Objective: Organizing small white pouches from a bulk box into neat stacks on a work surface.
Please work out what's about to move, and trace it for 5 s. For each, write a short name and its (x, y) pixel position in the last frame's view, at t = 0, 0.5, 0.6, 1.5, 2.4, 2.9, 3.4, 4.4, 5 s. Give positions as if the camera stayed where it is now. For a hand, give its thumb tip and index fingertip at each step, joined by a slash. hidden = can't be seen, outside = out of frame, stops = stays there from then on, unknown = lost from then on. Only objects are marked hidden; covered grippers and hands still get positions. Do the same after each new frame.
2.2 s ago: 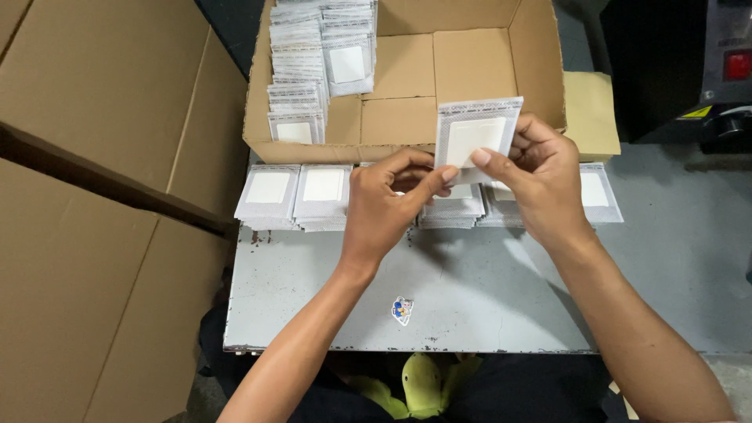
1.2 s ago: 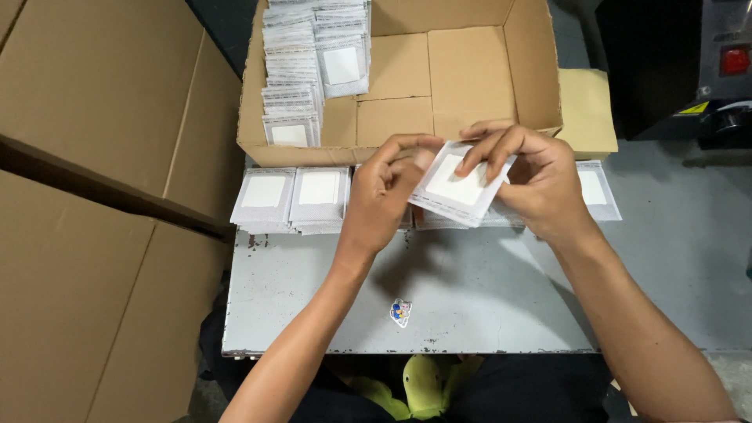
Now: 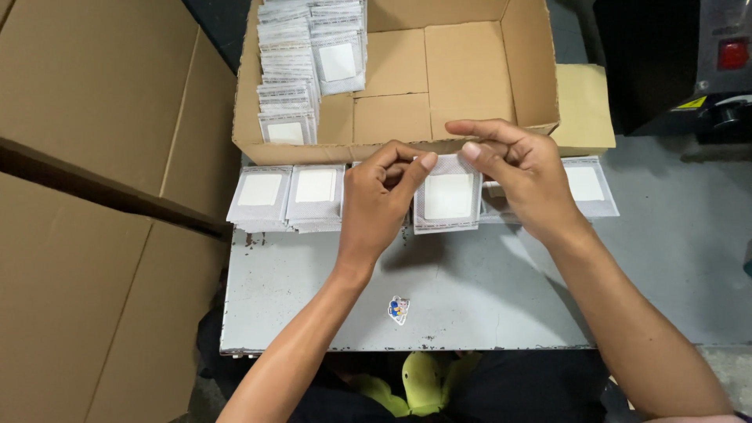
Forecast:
small white pouch: (448, 193) (440, 177) (435, 170) (453, 181) (458, 175) (466, 165) (459, 150) (448, 187) (455, 194)
left hand: (433, 156)/(434, 165) (437, 163)/(409, 127) (432, 158)/(403, 123) (434, 164)/(435, 169) (452, 175)/(435, 184) (422, 145)/(414, 132) (446, 170)/(427, 147) (428, 155)/(423, 187) (434, 162)/(433, 191)
right hand: (465, 150)/(456, 128) (464, 154)/(461, 119) (446, 176)/(451, 119) (459, 154)/(468, 112) (465, 156)/(478, 113) (458, 169)/(468, 116) (461, 160)/(474, 138) (462, 146)/(458, 162) (448, 171)/(450, 162)

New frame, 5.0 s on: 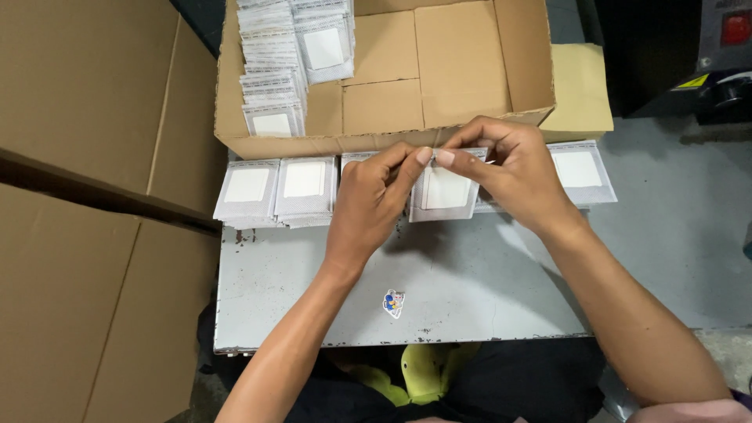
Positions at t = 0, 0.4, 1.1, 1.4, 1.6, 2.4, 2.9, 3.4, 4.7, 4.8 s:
small white pouch: (447, 184) (444, 160) (442, 126) (448, 123) (470, 106) (520, 167) (507, 163) (502, 173) stops
left hand: (424, 151)/(424, 182) (444, 169)/(427, 143) (442, 166)/(413, 121) (444, 170)/(415, 121) (440, 167)/(420, 121) (450, 188)/(449, 174) (452, 189)/(450, 176) (460, 194)/(451, 178) (313, 117)/(330, 98) (302, 111)/(314, 93)
right hand: (438, 160)/(441, 150) (467, 129)/(468, 118) (454, 171)/(466, 90) (465, 141)/(471, 102) (483, 123)/(493, 95) (539, 174)/(542, 150) (514, 167)/(516, 158) (516, 212)/(499, 167) (525, 96)/(536, 88) (514, 96)/(528, 88)

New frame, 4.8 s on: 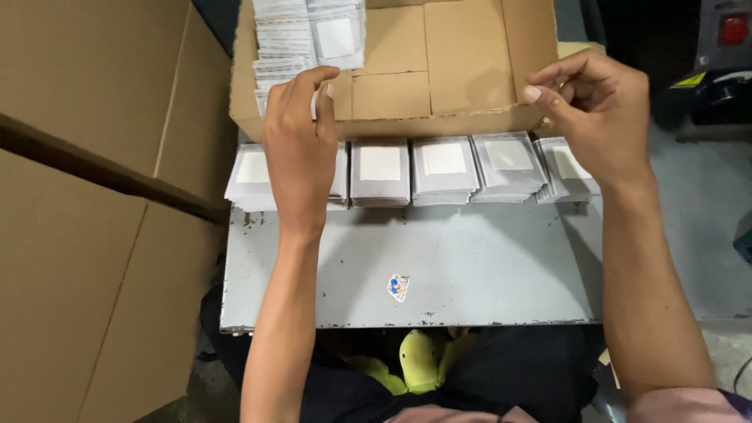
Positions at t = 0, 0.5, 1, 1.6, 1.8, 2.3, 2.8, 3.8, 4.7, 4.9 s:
small white pouch: (337, 40) (337, 40) (332, 43) (344, 39) (338, 27) (430, 122) (461, 168) (453, 159) (434, 140) (454, 150)
left hand: (323, 92)/(334, 75) (297, 101)/(298, 77) (291, 106)/(287, 83) (282, 108)/(288, 82) (287, 84)/(277, 53) (411, 119)/(402, 111) (448, 142)/(443, 151) (446, 137)/(440, 132) (432, 125)/(420, 134) (459, 153)/(436, 140)
right hand: (522, 87)/(536, 79) (394, 74)/(400, 69) (317, 46)/(361, 47) (345, 34)/(359, 25) (342, 22)/(359, 16) (444, 110)/(448, 99) (456, 152)/(461, 141) (470, 146)/(475, 149) (475, 134)/(466, 130) (463, 148)/(472, 141)

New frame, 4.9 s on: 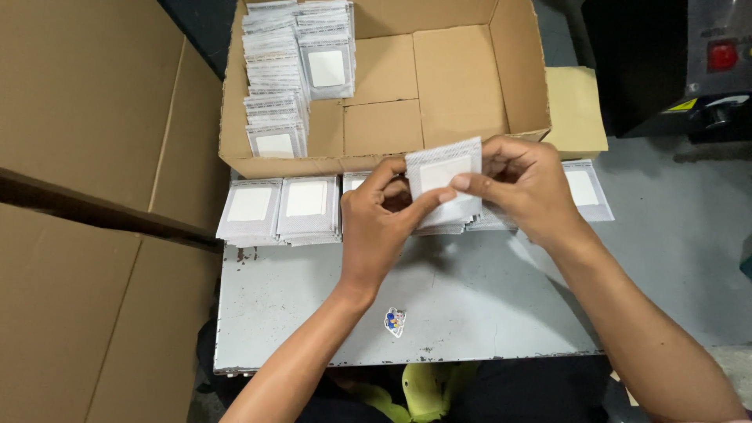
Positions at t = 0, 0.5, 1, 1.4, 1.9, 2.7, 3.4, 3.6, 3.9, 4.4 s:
small white pouch: (445, 182) (449, 181) (458, 176) (456, 185) (478, 164) (464, 170) (455, 172) (463, 191) (458, 202) (449, 205)
left hand: (446, 192)/(423, 178) (456, 208)/(430, 169) (448, 197)/(427, 172) (424, 171)/(427, 205) (453, 194)/(443, 201) (442, 183)/(433, 190) (437, 181)/(411, 136) (449, 196)/(431, 145) (439, 178)/(431, 161) (430, 175)/(426, 172)
right hand: (452, 183)/(462, 175) (458, 183)/(473, 172) (454, 176)/(467, 158) (451, 179)/(469, 182) (455, 180)/(476, 157) (449, 200)/(450, 173) (470, 176)/(470, 168) (476, 158)/(475, 115) (456, 176)/(456, 135) (454, 173)/(451, 154)

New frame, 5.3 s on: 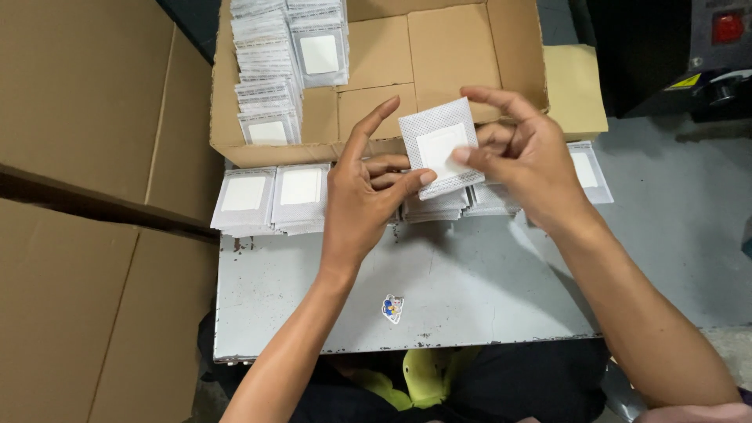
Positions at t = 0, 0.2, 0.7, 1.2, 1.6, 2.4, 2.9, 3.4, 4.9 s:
small white pouch: (442, 148) (441, 151) (454, 174) (454, 165) (455, 166) (442, 182) (445, 191) (478, 120) (545, 96)
left hand: (434, 178)/(390, 103) (429, 170)/(390, 104) (428, 163)/(395, 104) (435, 175)/(421, 129) (433, 177)/(408, 118) (424, 165)/(417, 169) (428, 168)/(425, 177) (438, 177)/(419, 132) (433, 184)/(435, 168)
right hand: (454, 156)/(468, 90) (442, 174)/(458, 86) (455, 169)/(454, 115) (460, 159)/(469, 138) (458, 173)/(462, 134) (445, 161)/(450, 169) (445, 165)/(445, 166) (494, 116)/(503, 108) (555, 102)/(571, 83)

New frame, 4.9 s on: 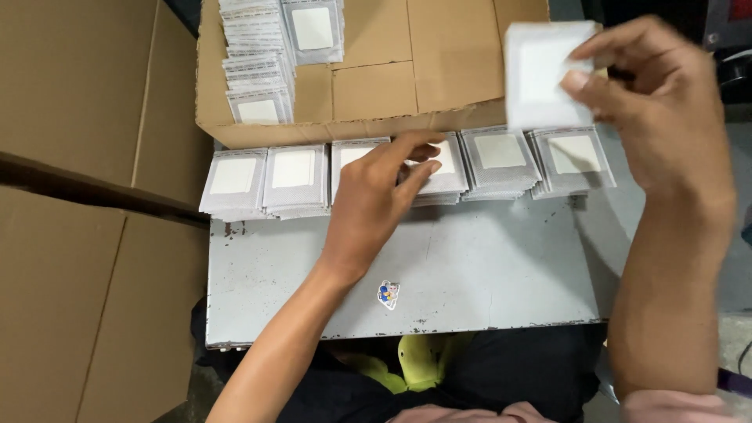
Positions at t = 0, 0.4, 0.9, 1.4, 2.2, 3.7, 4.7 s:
small white pouch: (550, 75) (509, 154) (502, 154) (497, 157) stops
small white pouch: (314, 32) (314, 32) (314, 32) (314, 32) (314, 32) (301, 35) (354, 36)
left hand: (433, 166)/(436, 148) (447, 176)/(449, 158) (448, 178)/(449, 158) (451, 176)/(449, 157) (322, 93)/(325, 75) (273, 104)/(265, 80) (368, 40)/outside
right hand: (565, 77)/(583, 57) (526, 142)/(518, 143) (524, 172)/(517, 142) (502, 195)/(492, 165) (535, 75)/(538, 65) (314, 18)/(329, 20) (394, 13)/outside

